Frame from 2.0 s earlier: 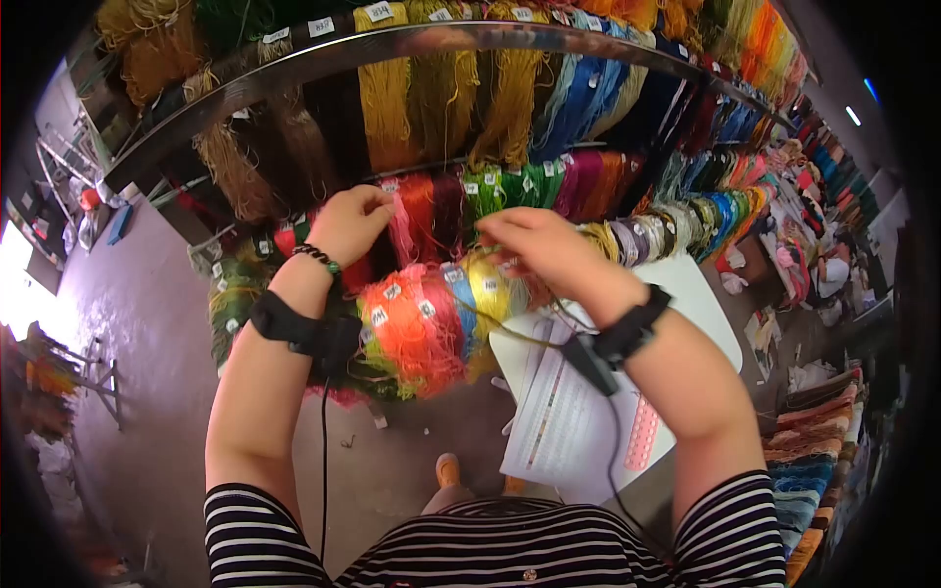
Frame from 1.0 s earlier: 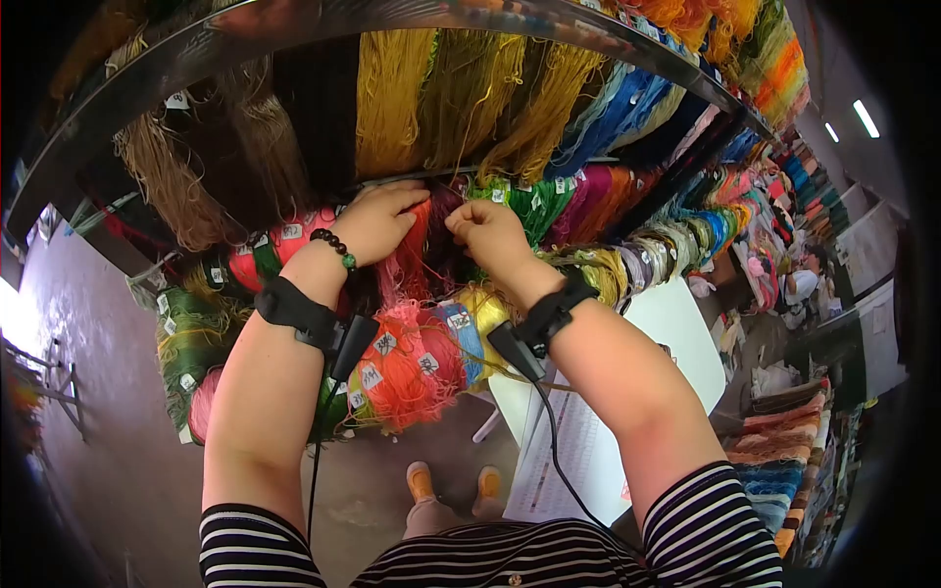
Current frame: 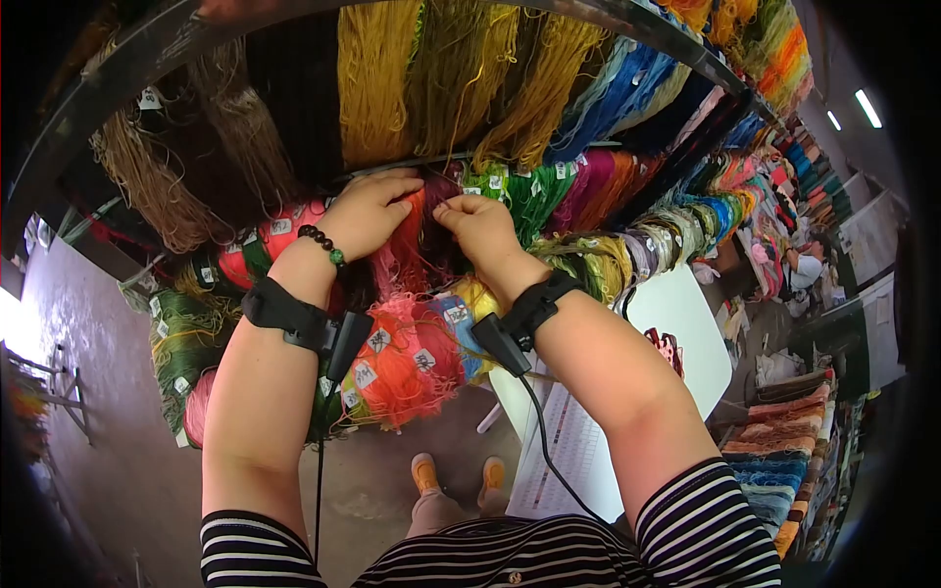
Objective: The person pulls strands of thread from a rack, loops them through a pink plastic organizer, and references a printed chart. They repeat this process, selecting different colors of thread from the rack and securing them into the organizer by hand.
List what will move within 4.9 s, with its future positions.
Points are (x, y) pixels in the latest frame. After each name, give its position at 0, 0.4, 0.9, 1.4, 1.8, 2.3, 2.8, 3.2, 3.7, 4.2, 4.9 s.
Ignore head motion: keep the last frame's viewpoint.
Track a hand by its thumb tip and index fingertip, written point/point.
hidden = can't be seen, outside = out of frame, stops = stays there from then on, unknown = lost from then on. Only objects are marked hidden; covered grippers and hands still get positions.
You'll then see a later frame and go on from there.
bunch of maroon thread strands: hidden hidden (424, 226) (429, 199) (428, 199) (429, 211) (431, 206) (284, 283) hidden (356, 224) (264, 328)
left hand: (405, 204)/(417, 182) (406, 201)/(418, 180) (435, 201)/(441, 217) (417, 188)/(423, 198) (412, 192)/(417, 204) (419, 201)/(424, 214) (423, 203)/(429, 219) (163, 440)/(179, 451) unknown
right hand: (436, 211)/(437, 213) (448, 210)/(446, 213) (432, 234)/(424, 234) (441, 212)/(447, 207) (445, 208)/(451, 202) (443, 219)/(436, 215) (452, 207)/(443, 166) (460, 207)/(438, 167) (462, 218)/(455, 205) (443, 213)/(444, 221) (444, 214)/(439, 215)

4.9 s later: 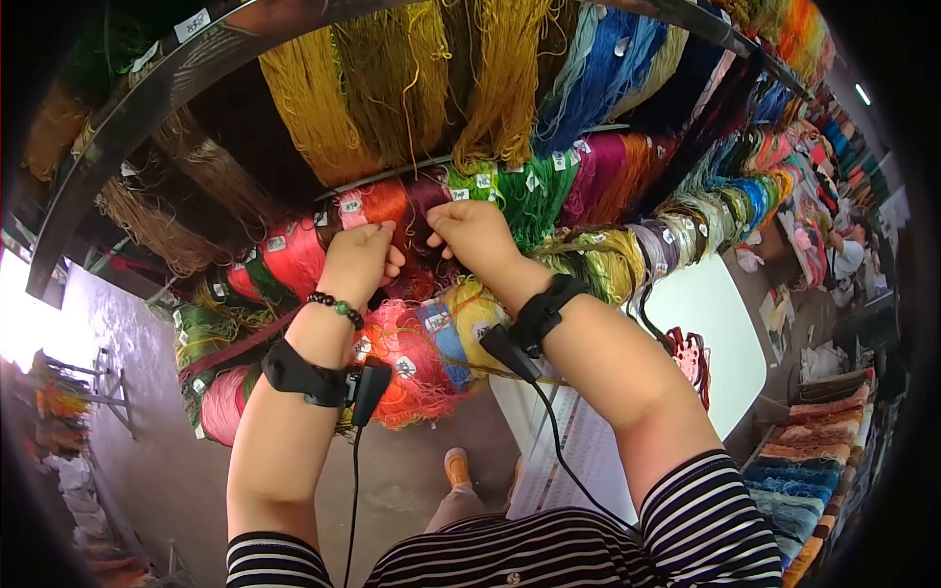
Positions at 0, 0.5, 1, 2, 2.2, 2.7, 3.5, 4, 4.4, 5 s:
bunch of maroon thread strands: (257, 338) (261, 334) (259, 332) (266, 325) (266, 324) (265, 323) (273, 310) (274, 308) (270, 321) (268, 314)
left hand: (393, 224)/(399, 247) (382, 219)/(399, 221) (386, 219)/(401, 220) (397, 216)/(412, 219) (397, 215)/(411, 217) (398, 216)/(412, 217) (415, 213)/(419, 218) (414, 215)/(420, 219) (409, 220)/(406, 227) (402, 207)/(417, 212)
right hand: (428, 219)/(427, 220) (427, 223)/(427, 223) (425, 219)/(428, 220) (425, 221)/(430, 216) (425, 216)/(432, 216) (436, 215)/(438, 217) (424, 223)/(424, 224) (428, 218)/(429, 221) (437, 211)/(435, 214) (420, 236)/(414, 240)

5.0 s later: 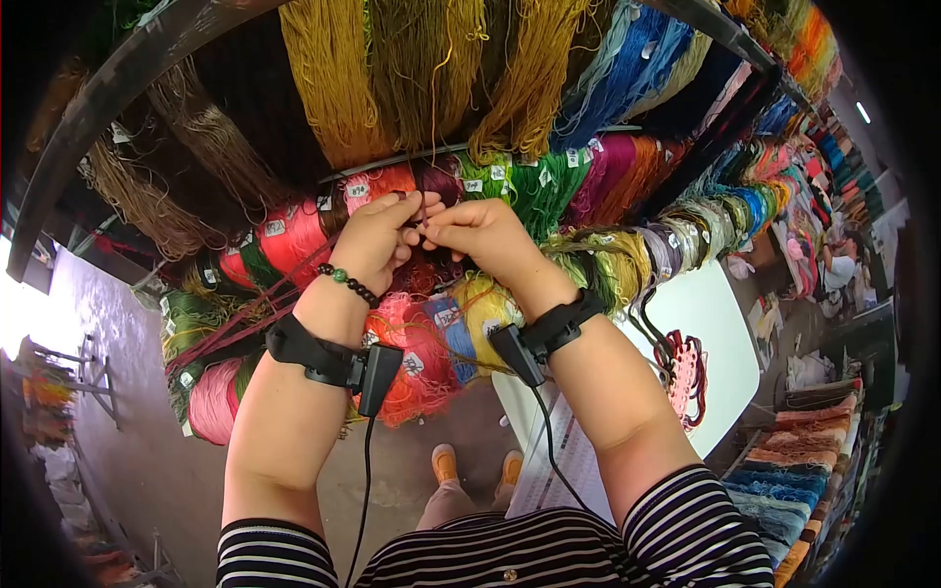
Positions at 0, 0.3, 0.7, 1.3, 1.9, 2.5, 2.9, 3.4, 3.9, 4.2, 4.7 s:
bunch of maroon thread strands: (265, 304) (267, 314) (359, 383) (198, 572) outside outside outside outside outside outside (812, 556)
left hand: (415, 194)/(430, 201) (416, 205)/(423, 217) (343, 398)/(334, 428) outside outside outside outside outside outside/(634, 586) outside/(679, 585) (625, 554)/(625, 543)
right hand: (433, 226)/(426, 230) (449, 200)/(434, 173) (457, 206)/(422, 165) (455, 306)/(436, 262) outside outside outside outside outside unknown

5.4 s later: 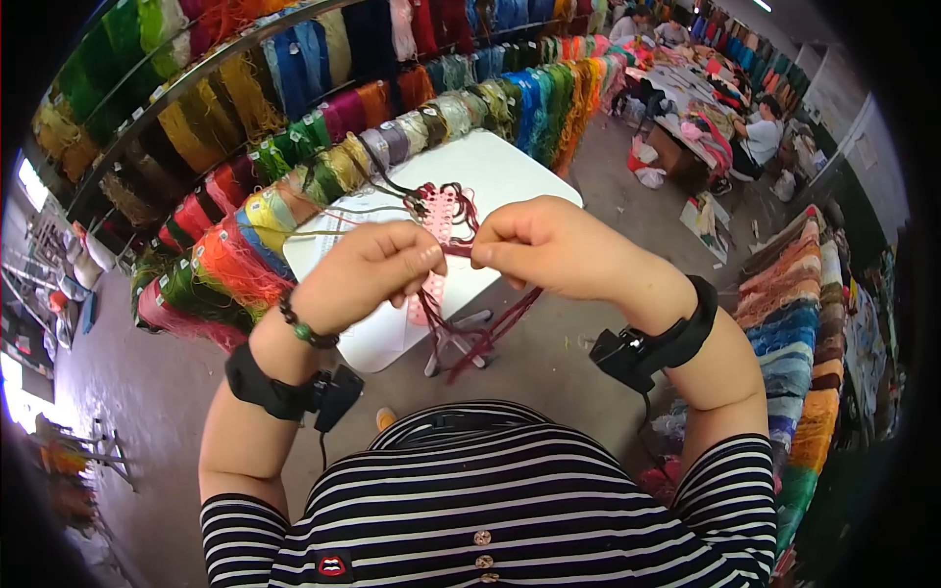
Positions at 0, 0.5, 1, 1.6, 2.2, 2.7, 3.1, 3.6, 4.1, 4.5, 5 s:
bunch of maroon thread strands: (459, 253) (435, 183) (436, 156) (448, 174) (460, 182) (475, 286) (463, 314) (479, 297) (430, 249) (435, 247) (428, 245)
left hand: (437, 252)/(439, 273) outside/(347, 5) outside outside (411, 57)/(433, 79) (474, 244)/(481, 262) (458, 291)/(460, 299) (393, 242)/(405, 246) (410, 225)/(415, 227) (423, 237)/(425, 225) (410, 238)/(412, 225)
right hand: (481, 257)/(489, 270) (535, 309)/(530, 320) (531, 313)/(518, 313) (612, 299)/(604, 307) (544, 322)/(543, 308) (495, 257)/(492, 223) (476, 289)/(475, 293) (470, 226)/(475, 222) (430, 237)/(429, 250) (435, 234)/(432, 248) (428, 228)/(430, 244)

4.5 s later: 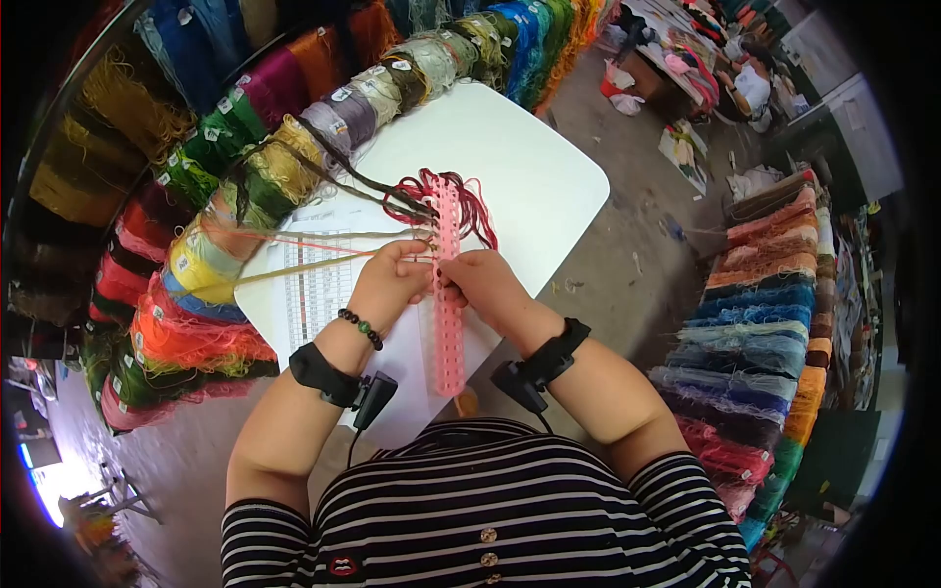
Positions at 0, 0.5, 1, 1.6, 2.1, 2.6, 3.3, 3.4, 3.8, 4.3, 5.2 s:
pink plastic thread organizer: (447, 287) (439, 290) (439, 289) (449, 300) (466, 292) (509, 270) (474, 271) (475, 268) (479, 265) (475, 246) (447, 240)
printed paper color chart: (341, 287) (341, 287) (341, 287) (341, 287) (341, 287) (341, 287) (341, 287) (348, 336) (355, 338) stops
bunch of maroon thread strands: (443, 276) (433, 278) (411, 275) (442, 286) (418, 294) (332, 288) (298, 270) stops
left hand: (429, 274)/(424, 250) (409, 274)/(406, 252) (390, 267)/(385, 252) (442, 303)/(445, 253) (380, 298)/(383, 250) (154, 310)/(162, 301) (259, 368)/(260, 362) (272, 371)/(279, 368) (307, 399)/(316, 403) (315, 406)/(323, 410) (303, 374)/(301, 395)
right hand: (444, 266)/(443, 286) (437, 266)/(441, 285) (440, 271)/(442, 278) (468, 267)/(467, 271) (467, 281)/(457, 285) (514, 262)/(513, 271) (460, 256)/(467, 240) (463, 253)/(467, 236) (469, 250)/(471, 236) (459, 229)/(460, 221) (435, 235)/(444, 214)

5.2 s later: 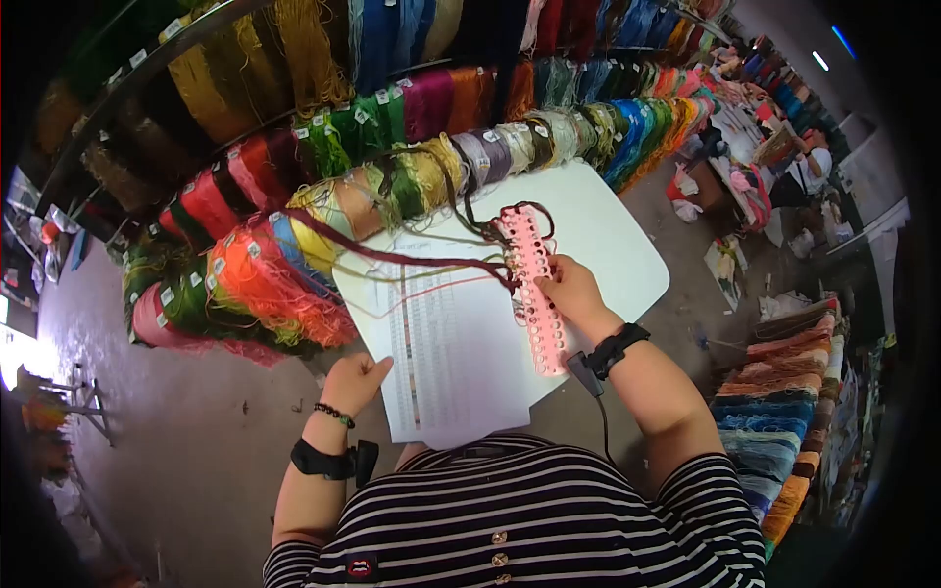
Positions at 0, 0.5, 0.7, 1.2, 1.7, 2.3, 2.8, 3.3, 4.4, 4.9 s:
pink plastic thread organizer: (534, 290) (585, 180) (684, 112) (564, 196) (574, 190) stops
printed paper color chart: (448, 345) (469, 310) (500, 292) (572, 229) (542, 256) (539, 251) (537, 251) (534, 255) (709, 192) (709, 192)
bunch of maroon thread strands: (397, 259) (447, 221) (554, 90) (475, 144) (476, 143) (476, 143) (476, 143) (476, 143) hidden hidden
thin orange-red thread strand: hidden hidden hidden hidden hidden (520, 75) (518, 76) (526, 83) (669, 187) (743, 214)
left hand: (384, 361)/(370, 380) (387, 361)/(386, 370) (411, 365)/(415, 368) (496, 304)/(501, 305) (509, 341)/(506, 359) (506, 315)/(510, 332) (505, 314)/(511, 328) (504, 314)/(511, 324) (657, 193)/(662, 158) (720, 205)/(718, 206)
right hand: (540, 281)/(549, 266) (596, 179)/(594, 170) (698, 110)/(694, 103) (572, 193)/(572, 190) (507, 104)/(508, 88) (521, 78)/(517, 79) (518, 78)/(518, 81) (524, 77)/(523, 79) (682, 201)/(676, 202) (763, 219)/(755, 217)

